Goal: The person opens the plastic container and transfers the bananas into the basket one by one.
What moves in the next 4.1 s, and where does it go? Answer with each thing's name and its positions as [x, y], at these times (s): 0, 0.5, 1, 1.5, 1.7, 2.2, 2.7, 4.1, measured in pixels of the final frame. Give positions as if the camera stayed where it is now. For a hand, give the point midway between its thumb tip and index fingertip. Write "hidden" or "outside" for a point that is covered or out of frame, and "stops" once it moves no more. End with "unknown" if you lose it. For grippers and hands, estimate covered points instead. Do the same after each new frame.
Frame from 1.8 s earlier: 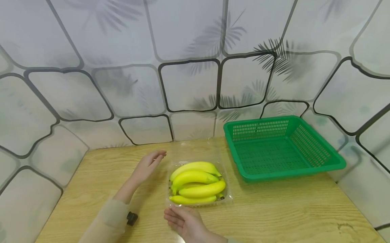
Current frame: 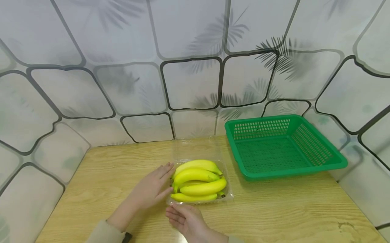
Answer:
right hand: [170, 204] [170, 204] [170, 204] [170, 208] [170, 210] [172, 206] [180, 188] [193, 166]

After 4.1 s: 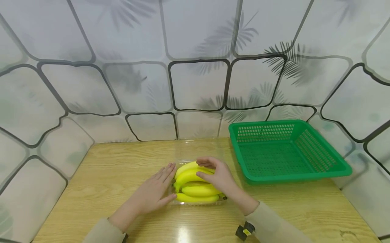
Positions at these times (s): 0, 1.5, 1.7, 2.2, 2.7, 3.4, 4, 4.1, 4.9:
yellow banana with hooked stem: [194, 175] [196, 174] [195, 175] [196, 174] [196, 173] [197, 164] [208, 151] [211, 149] [238, 138]
right hand: [197, 166] [196, 174] [196, 174] [196, 174] [197, 173] [201, 165] [213, 152] [216, 150] [244, 141]

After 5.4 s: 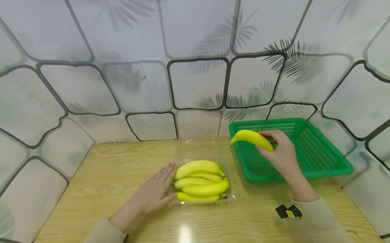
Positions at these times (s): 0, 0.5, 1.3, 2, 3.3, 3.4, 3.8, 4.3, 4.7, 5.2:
yellow banana with hooked stem: [252, 136] [263, 140] [268, 148] [267, 158] [269, 159] stops
right hand: [257, 139] [268, 144] [273, 150] [270, 155] [268, 151] [267, 150] [260, 149] [248, 149] [239, 149] [228, 153]

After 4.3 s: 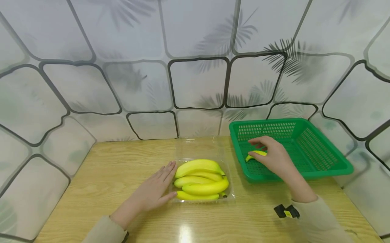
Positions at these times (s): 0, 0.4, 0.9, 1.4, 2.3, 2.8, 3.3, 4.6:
right hand: [248, 148] [239, 149] [228, 152] [219, 156] [209, 165] stops

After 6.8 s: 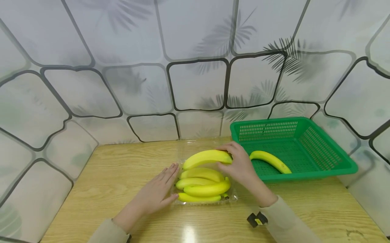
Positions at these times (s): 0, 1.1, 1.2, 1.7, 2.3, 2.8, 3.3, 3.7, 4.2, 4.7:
long pale yellow banana: [208, 156] [237, 142] [240, 142] [250, 141] [262, 143] [271, 146] [271, 153] [271, 160] [271, 162] [273, 171]
right hand: [217, 156] [249, 144] [251, 143] [262, 144] [274, 147] [282, 149] [283, 154] stops

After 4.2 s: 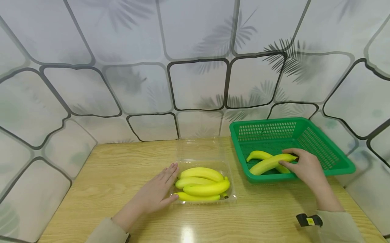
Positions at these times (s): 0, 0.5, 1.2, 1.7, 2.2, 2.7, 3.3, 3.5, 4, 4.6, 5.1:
long pale yellow banana: [272, 162] [274, 170] stops
right hand: [280, 157] [281, 155] [277, 151] [269, 147] [258, 147] [251, 149] [242, 152] [238, 154] [230, 159] [223, 164] [218, 170]

